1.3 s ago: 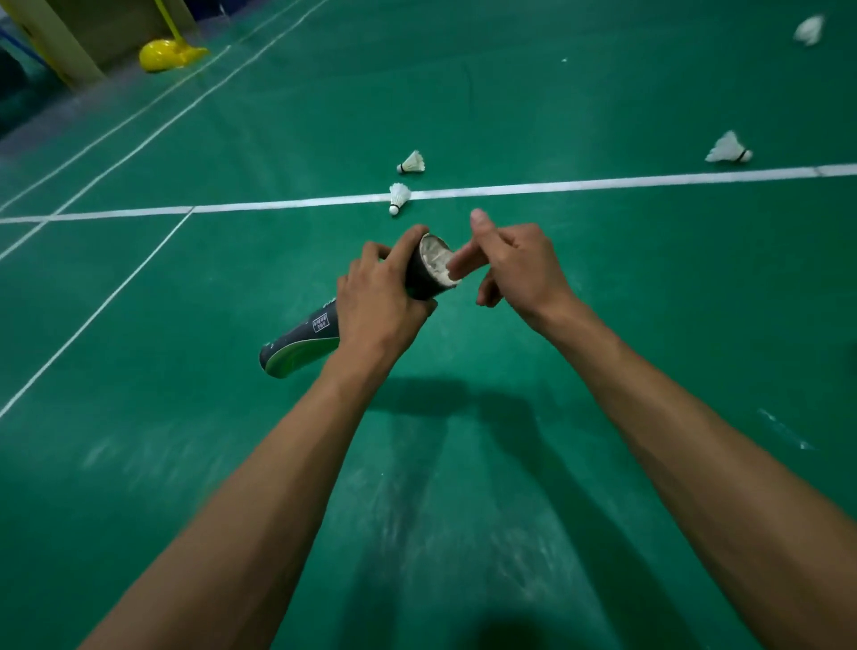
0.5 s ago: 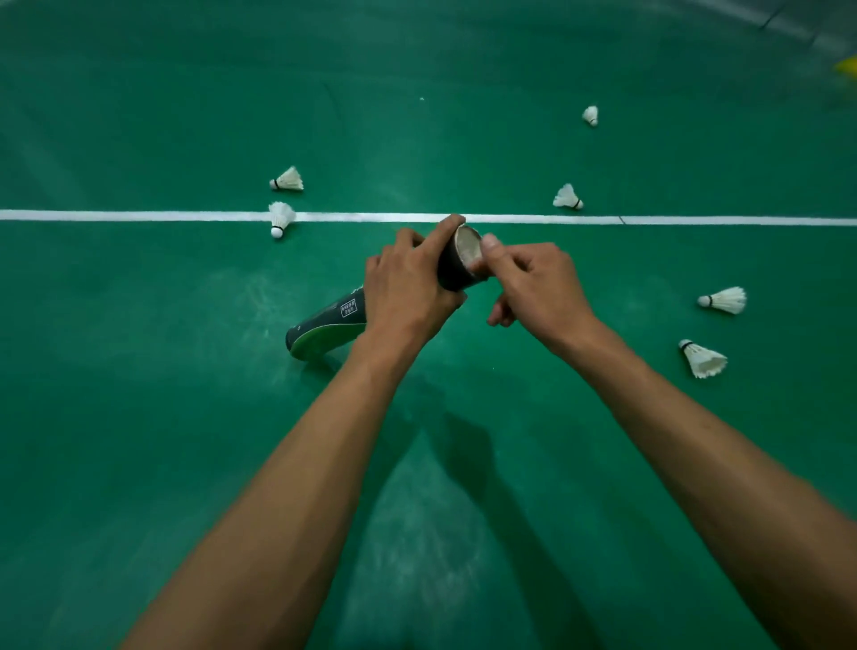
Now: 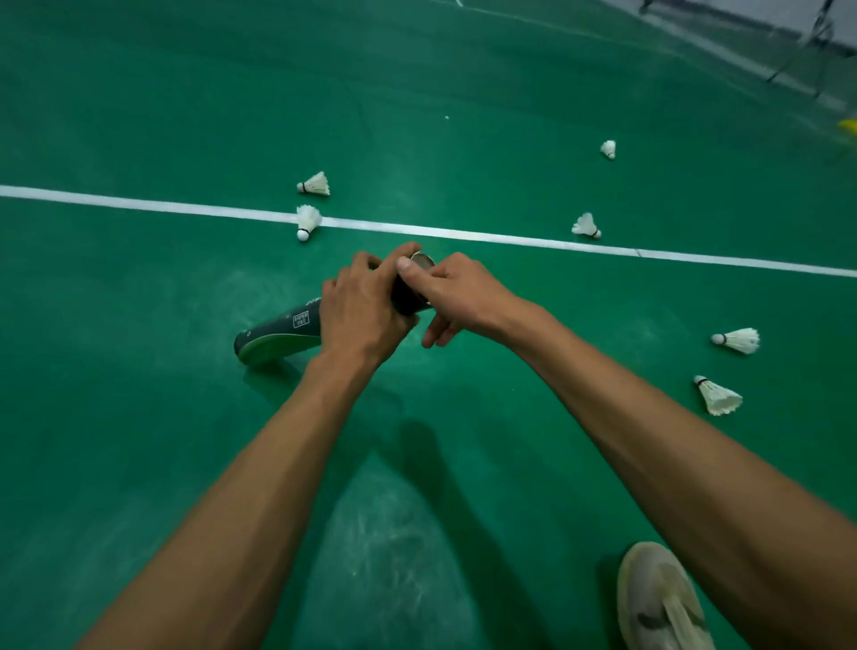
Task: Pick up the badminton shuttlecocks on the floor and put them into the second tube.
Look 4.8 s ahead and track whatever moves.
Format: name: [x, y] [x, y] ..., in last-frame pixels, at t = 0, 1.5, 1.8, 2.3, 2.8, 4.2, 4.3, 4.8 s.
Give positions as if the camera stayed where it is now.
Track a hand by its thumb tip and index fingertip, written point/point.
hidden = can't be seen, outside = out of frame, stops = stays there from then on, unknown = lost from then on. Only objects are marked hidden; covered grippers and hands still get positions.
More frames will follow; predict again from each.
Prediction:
green and dark grey shuttlecock tube: [332, 316] [329, 298] [332, 289] [298, 267] [305, 222] [209, 239] [211, 241] [208, 231]
white shuttlecock with blue band: hidden [437, 285] [422, 302] [380, 199] hidden hidden hidden hidden
left hand: [414, 313]/[411, 246] [384, 310]/[380, 250] [384, 299]/[377, 238] [363, 259]/[347, 195] [374, 228]/[368, 163] [280, 229]/[273, 175] [282, 235]/[275, 180] [279, 226]/[273, 175]
right hand: [399, 263]/[411, 308] [447, 303]/[434, 275] [426, 294]/[425, 296] [384, 187]/[385, 206] [387, 155]/[392, 205] [245, 204]/[254, 225] [248, 206]/[259, 229] [250, 201]/[251, 213]

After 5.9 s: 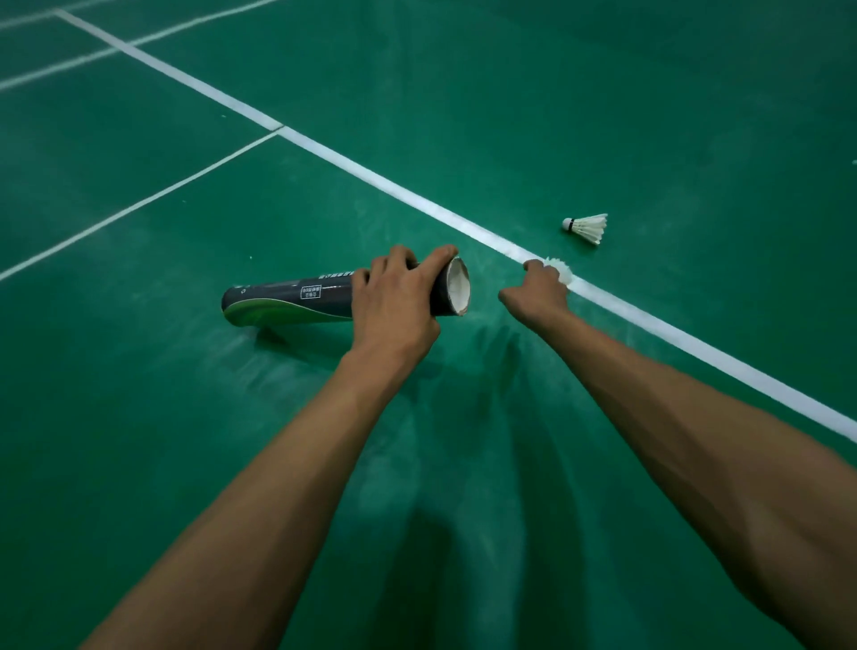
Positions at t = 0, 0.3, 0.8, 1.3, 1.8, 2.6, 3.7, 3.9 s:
green and dark grey shuttlecock tube: [345, 298] [384, 297] [440, 292] [353, 233] [398, 254] [461, 244] [517, 215] [517, 216]
white feather shuttlecock with black band: [556, 273] [566, 271] [556, 291] [542, 227] [522, 227] [596, 229] [539, 340] [539, 340]
left hand: [420, 309]/[447, 243] [452, 313]/[479, 247] [500, 308]/[526, 244] [442, 248]/[463, 179] [486, 264]/[496, 196] [536, 262]/[562, 195] [597, 213]/[615, 162] [597, 207]/[615, 158]
right hand: [508, 295]/[526, 272] [541, 293]/[567, 272] [533, 300]/[535, 299] [515, 223]/[515, 230] [493, 257]/[486, 228] [606, 239]/[627, 211] [611, 190]/[636, 164] [597, 190]/[633, 168]

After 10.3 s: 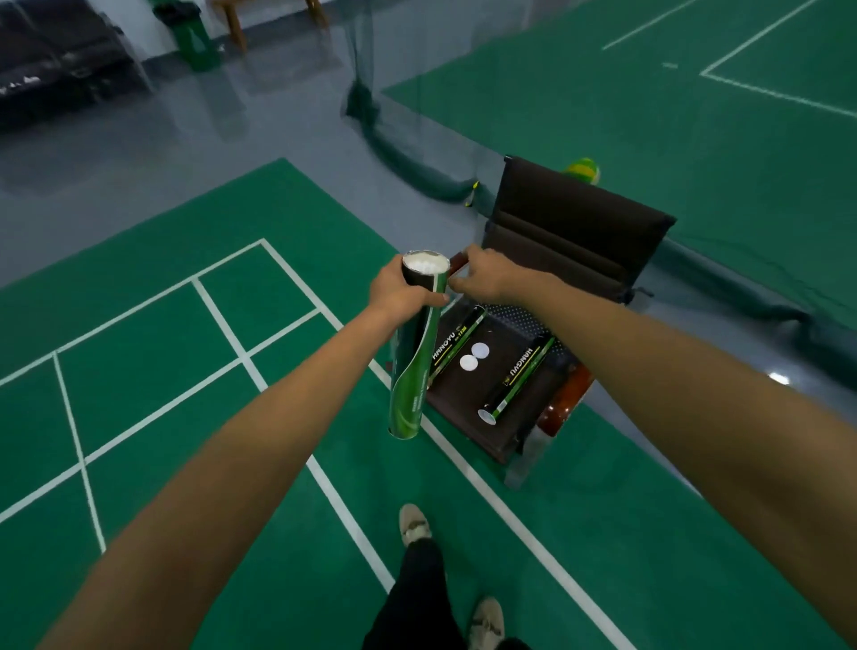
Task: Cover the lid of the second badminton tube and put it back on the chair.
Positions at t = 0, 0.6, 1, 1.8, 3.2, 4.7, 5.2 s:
green and dark grey shuttlecock tube: [414, 348] [405, 326] [419, 346] [431, 386] [441, 288] [478, 152] [467, 146]
round white tube lid: [469, 362] [469, 362] [469, 362] [468, 361] [457, 256] [504, 70] [500, 64]
left hand: [450, 300]/[420, 267] [433, 300]/[416, 283] [444, 326]/[431, 311] [454, 373]/[440, 360] [455, 265]/[453, 254] [514, 89]/[511, 59] [512, 75]/[505, 37]
right hand: [449, 284]/[465, 266] [441, 297]/[458, 289] [448, 327]/[455, 319] [465, 373]/[463, 355] [455, 258]/[453, 252] [506, 73]/[504, 55] [502, 64]/[495, 52]

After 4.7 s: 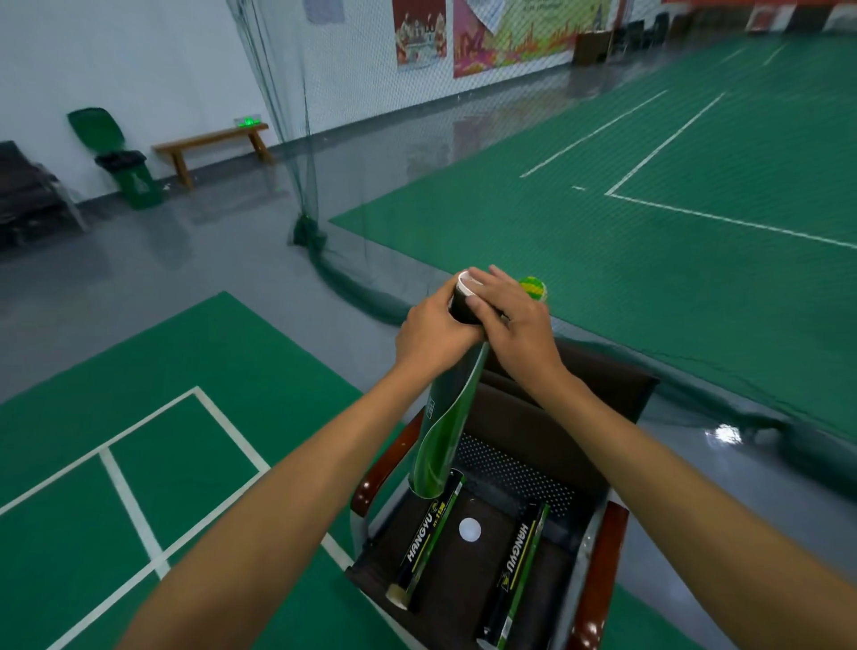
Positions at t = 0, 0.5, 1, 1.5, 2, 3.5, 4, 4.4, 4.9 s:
green and dark grey shuttlecock tube: [451, 391] [437, 386] [438, 393] [446, 401] [447, 374] [409, 540] [413, 548] [420, 552] [413, 536]
round white tube lid: [469, 283] [463, 277] [462, 283] [467, 279] [441, 274] hidden hidden hidden hidden
black Hangyu tube with tan taped end: [426, 539] [426, 539] [426, 539] [426, 539] [426, 539] [426, 539] [437, 536] [447, 552] [434, 559]
left hand: [490, 319]/[478, 277] [488, 314]/[469, 260] [475, 316]/[466, 263] [468, 291]/[473, 278] [471, 298]/[437, 277] [426, 506]/[408, 488] [433, 514]/[412, 504] [441, 521]/[423, 508] [494, 527]/[489, 513]
right hand: [477, 300]/[470, 278] [470, 292]/[458, 274] [465, 299]/[461, 291] [457, 286]/[458, 280] [455, 317]/[457, 307] [434, 505]/[444, 502] [445, 530]/[461, 527] [449, 535]/[460, 536] [494, 532]/[504, 534]

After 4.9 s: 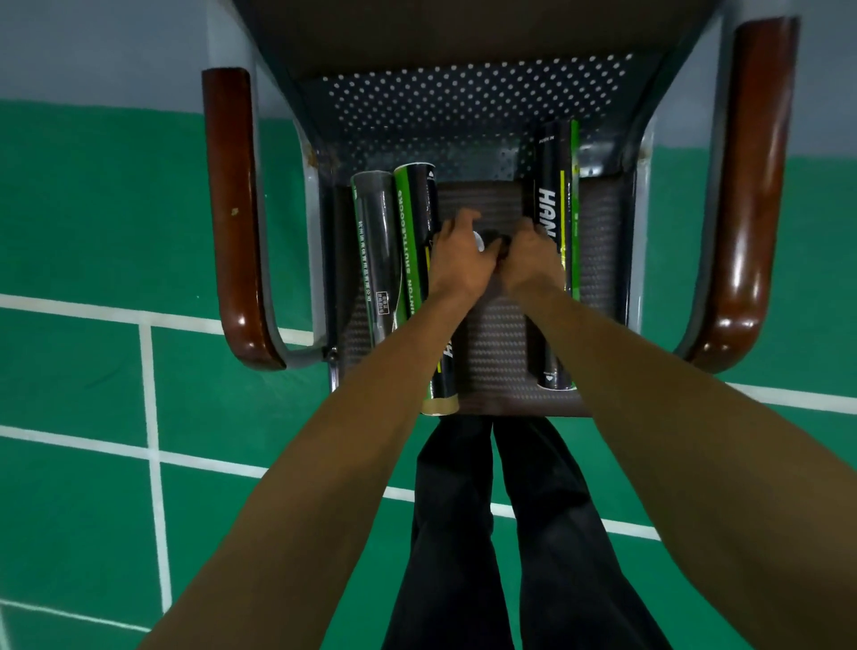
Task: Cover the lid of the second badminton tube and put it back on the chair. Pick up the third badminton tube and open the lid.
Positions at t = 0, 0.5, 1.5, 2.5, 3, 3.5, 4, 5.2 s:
black Hangyu shuttlecock tube: [554, 255] [573, 257] hidden hidden hidden hidden hidden outside
left hand: [501, 242]/[479, 219] [556, 244]/[523, 239] unknown
right hand: [504, 246]/[518, 233] [549, 257]/[606, 236] unknown

